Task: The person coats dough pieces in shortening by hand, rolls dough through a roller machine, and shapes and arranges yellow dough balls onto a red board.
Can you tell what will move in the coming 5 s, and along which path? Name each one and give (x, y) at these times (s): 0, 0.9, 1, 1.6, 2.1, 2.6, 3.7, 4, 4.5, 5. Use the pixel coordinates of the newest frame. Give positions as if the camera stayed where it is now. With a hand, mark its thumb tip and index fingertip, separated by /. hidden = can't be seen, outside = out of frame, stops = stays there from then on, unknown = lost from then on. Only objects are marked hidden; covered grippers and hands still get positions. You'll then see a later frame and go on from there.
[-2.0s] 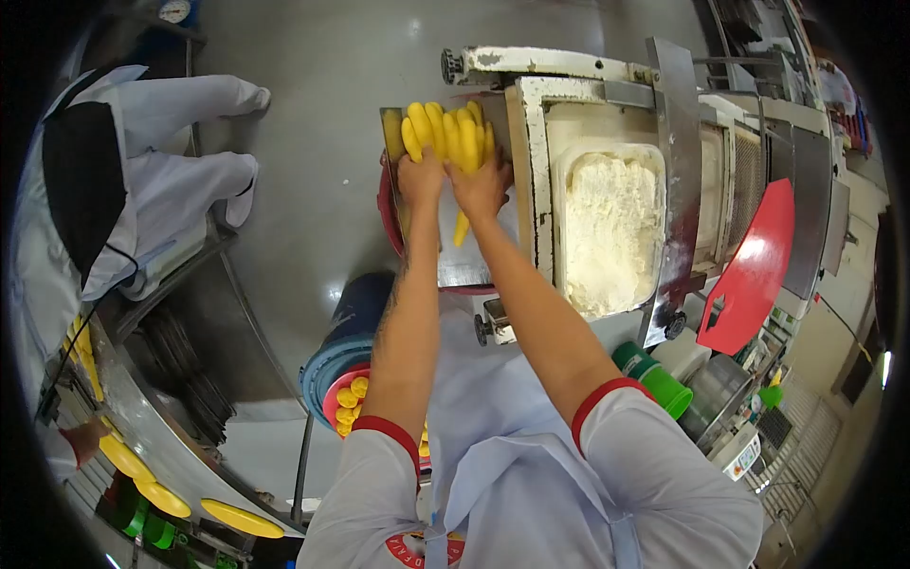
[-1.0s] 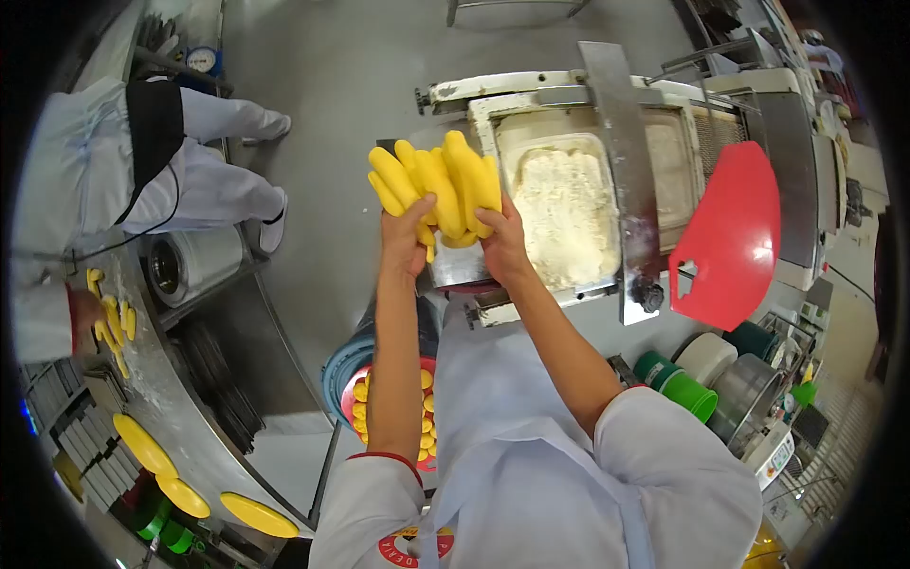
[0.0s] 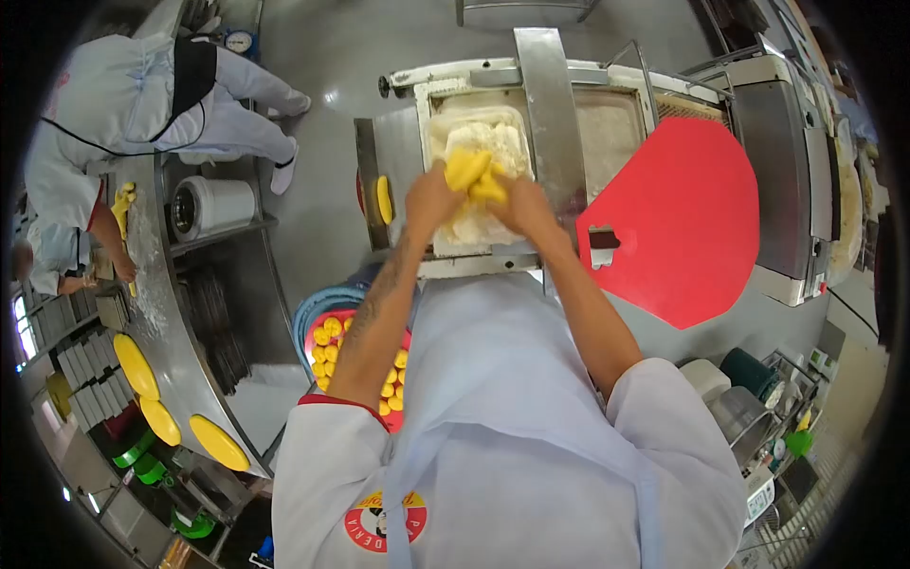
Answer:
bunch of yellow dough rolls: (473, 174) (492, 92) (492, 152) (241, 220) hidden hidden hidden (142, 268) stops
yellow dough roll: (384, 199) (384, 199) (384, 199) (384, 199) (384, 199) (384, 199) (384, 199) (384, 199) (384, 195) (440, 119)
yellow dough roll: hidden hidden hidden (410, 238) (410, 238) (410, 238) (427, 288) (425, 329) (474, 119) (618, 150)
left hand: (461, 187)/(443, 159) (459, 145)/(451, 113) (469, 189)/(466, 170) (166, 308)/(158, 298) (260, 301)/(262, 294) (434, 270)/(437, 269) (435, 285)/(422, 286) (403, 337)/(402, 335) (393, 211)/(372, 201) (443, 162)/(439, 153)
right hand: (491, 198)/(496, 166) (506, 148)/(518, 111) (495, 201)/(497, 170) (177, 266)/(167, 228) (307, 250)/(313, 246) (468, 337)/(471, 341) (475, 316)/(480, 308) (435, 330)/(430, 316) (490, 160)/(485, 144) (614, 164)/(633, 143)

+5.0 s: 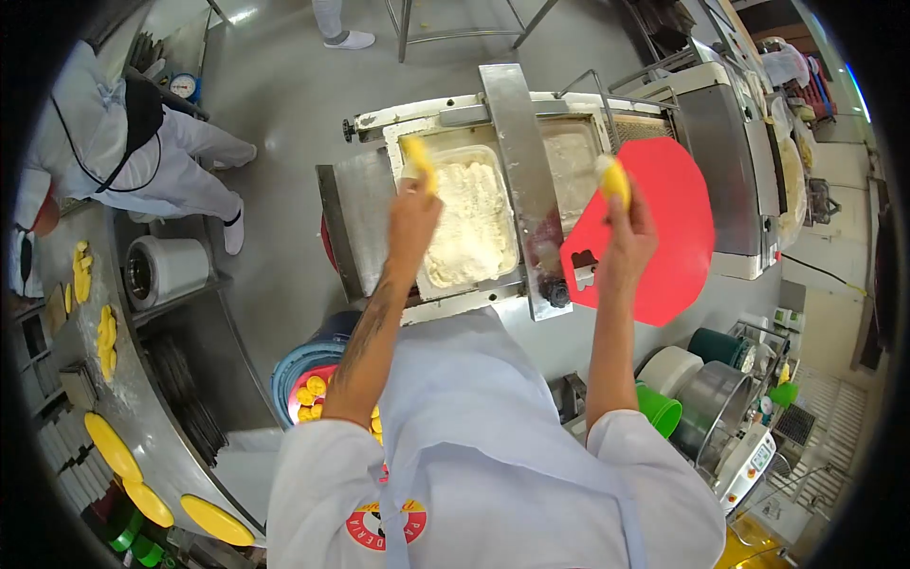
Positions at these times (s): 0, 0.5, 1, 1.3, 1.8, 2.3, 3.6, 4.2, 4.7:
yellow dough roll: (418, 162) (368, 295) (229, 389) hidden hidden hidden hidden hidden hidden
yellow dough roll: (614, 184) (475, 218) (241, 330) hidden hidden hidden hidden hidden hidden
empty red board: (651, 230) (651, 230) (651, 230) (651, 230) (651, 230) (676, 248) (658, 566) outside outside
left hand: (429, 206)/(422, 197) (350, 315)/(356, 308) (215, 403)/(221, 395) (127, 459)/(119, 447) (448, 359)/(445, 346) (598, 274)/(600, 268) (656, 539)/(644, 545) outside (492, 541)/(486, 531)
right hand: (609, 195)/(620, 174) (483, 229)/(480, 214) (235, 348)/(226, 330) (101, 427)/(77, 415) (579, 333)/(570, 331) (666, 338)/(656, 328) (600, 546)/(578, 553) (534, 441)/(521, 437) (487, 413)/(483, 408)

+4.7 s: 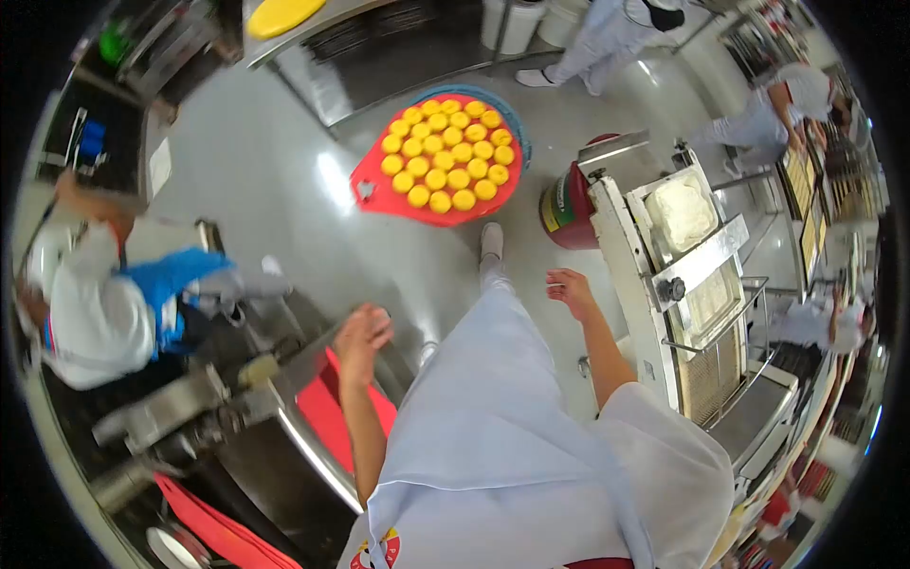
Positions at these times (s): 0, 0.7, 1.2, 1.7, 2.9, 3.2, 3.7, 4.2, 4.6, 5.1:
red board with dough balls: (441, 156) (448, 156) (456, 142) (522, 156) (506, 140) stops
yellow dough ball: hidden (499, 144) (547, 166) (628, 211) (635, 165) (635, 161) hidden hidden hidden hidden
yellow dough ball: hidden hidden hidden hidden (550, 39) (551, 9) hidden hidden hidden hidden
yellow dough ball: hidden hidden hidden hidden (583, 68) (583, 68) (616, 90) (860, 215) (827, 305) hidden
yellow dough ball: hidden hidden hidden hidden hidden hidden hidden (809, 121) (715, 205) hidden
left hand: (346, 321)/(358, 312) (350, 177)/(360, 189) (340, 158)/(348, 170) (364, 83)/(373, 94) (557, 48)/(563, 33) (586, 7)/(590, 7) (610, 88)/(614, 68) (833, 120)/(806, 130) (707, 217)/(730, 192) (640, 186)/(654, 158)
right hand: (555, 271)/(548, 270) (515, 141)/(515, 146) (541, 134)/(538, 140) (644, 237)/(643, 235) (622, 110)/(646, 129) (629, 108)/(659, 124) unknown

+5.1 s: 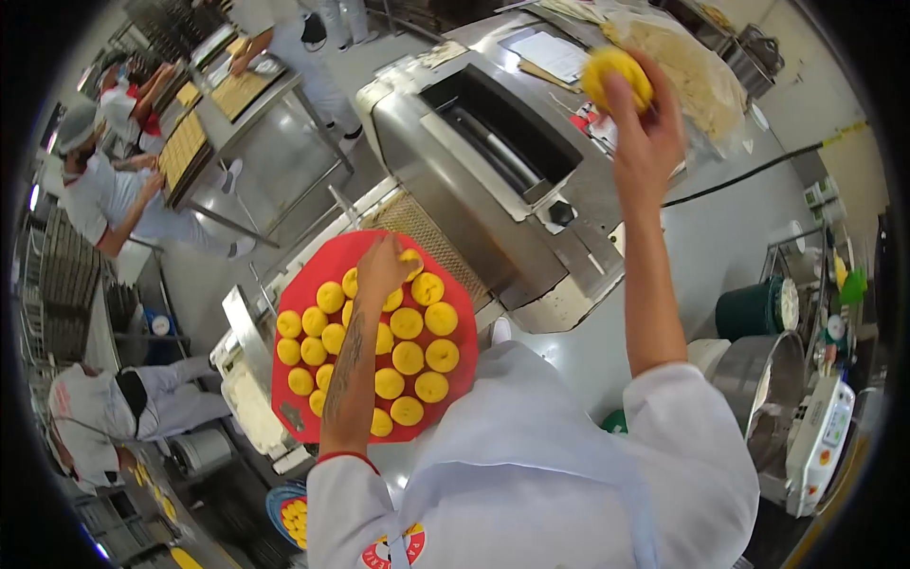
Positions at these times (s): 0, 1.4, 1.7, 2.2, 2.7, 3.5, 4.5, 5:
yellow dough ball: (409, 263) (537, 280) hidden hidden hidden hidden hidden hidden
yellow dough ball: hidden (321, 302) (640, 139) (502, 120) hidden hidden hidden hidden
yellow dough ball: (289, 324) (289, 324) (289, 321) (451, 218) (530, 167) hidden hidden hidden
yellow dough ball: hidden (357, 282) (357, 282) (359, 281) (360, 280) (479, 206) hidden hidden
yellow dough ball: hidden hidden hidden hidden hidden hidden (532, 216) (504, 126)
yellow dough ball: hidden (386, 294) (386, 294) (386, 294) (386, 294) (386, 294) (391, 292) (438, 243)
left hand: (417, 264)/(395, 245) (313, 297)/(306, 285) (292, 319)/(275, 313) (403, 238)/(390, 227) (365, 281)/(351, 270) (434, 227)/(424, 199) (393, 297)/(373, 275) (459, 251)/(428, 227)
right hand: (600, 80)/(612, 58) (527, 279)/(528, 260) (635, 134)/(648, 110) (469, 207)/(465, 161) (602, 178)/(598, 157) (490, 206)/(485, 164) (541, 209)/(543, 188) (521, 160)/(519, 133)

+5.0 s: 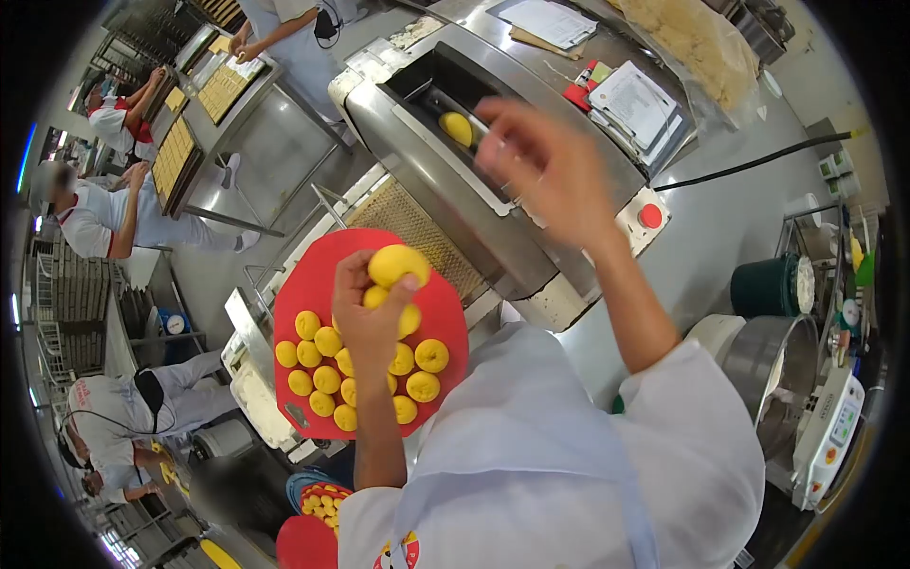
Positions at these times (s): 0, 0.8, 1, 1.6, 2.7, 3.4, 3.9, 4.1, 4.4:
yellow dough ball: (398, 266) (491, 169) (491, 169) hidden hidden hidden hidden hidden hidden
yellow dough ball: hidden (339, 306) (397, 273) (430, 128) hidden hidden hidden hidden hidden
yellow dough ball: hidden hidden hidden (326, 348) (483, 163) hidden hidden hidden hidden
yellow dough ball: hidden (393, 324) (393, 324) (393, 324) (396, 325) (415, 116) hidden hidden hidden
yellow dough ball: hidden hidden hidden hidden hidden (410, 299) (668, 39) (648, 47) (473, 172)
left hand: (419, 277)/(386, 251) (348, 313)/(334, 296) (374, 294)/(357, 263) (336, 348)/(333, 333) (403, 327)/(383, 311) (394, 291)/(403, 269) (353, 324)/(366, 296) (371, 339)/(377, 318) (333, 391)/(337, 372)
right hand: (480, 171)/(477, 133) (518, 223)/(522, 179) (406, 279)/(408, 206) (422, 286)/(420, 265) (498, 246)/(493, 230) (454, 160)/(466, 116) (673, 30)/(714, 1) (633, 34)/outside (629, 182)/(616, 158)

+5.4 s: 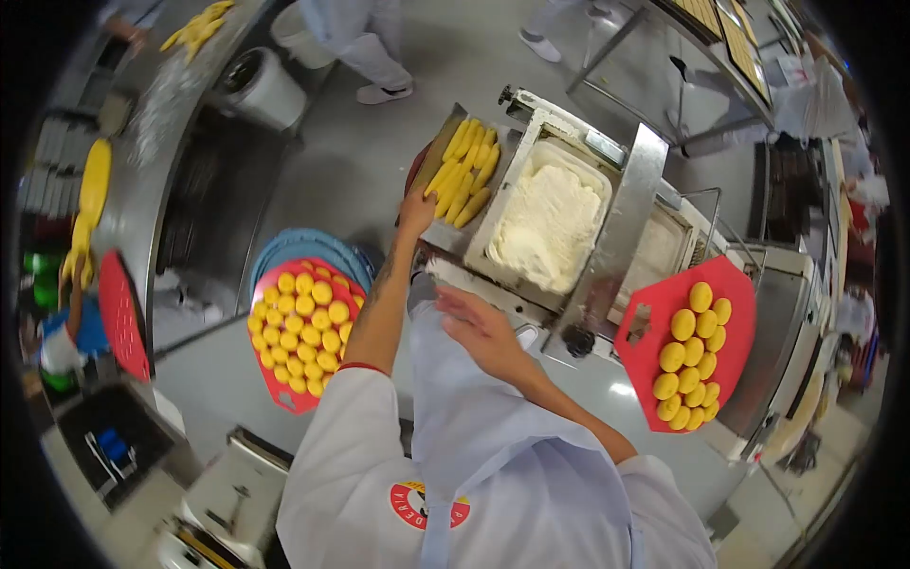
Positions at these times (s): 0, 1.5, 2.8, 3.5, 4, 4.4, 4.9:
small bunch of yellow dough rolls: (445, 182) (532, 133) (560, 233) (168, 90) stops
bunch of yellow dough rolls: (473, 159) (473, 159) (473, 159) (473, 159) (479, 140) (476, 146) (491, 166)
left hand: (435, 194)/(424, 186) (553, 167)/(550, 125) (540, 237)/(539, 231) (221, 141)/(222, 142) (465, 143)/(453, 144) (473, 151)/(461, 153) (489, 167)/(476, 159)
right hand: (450, 318)/(448, 284) (664, 215)/(674, 219) (578, 257)/(578, 245) (317, 134)/(325, 128) (476, 149)/(511, 161) (471, 147)/(485, 158) (482, 148)/(500, 149)

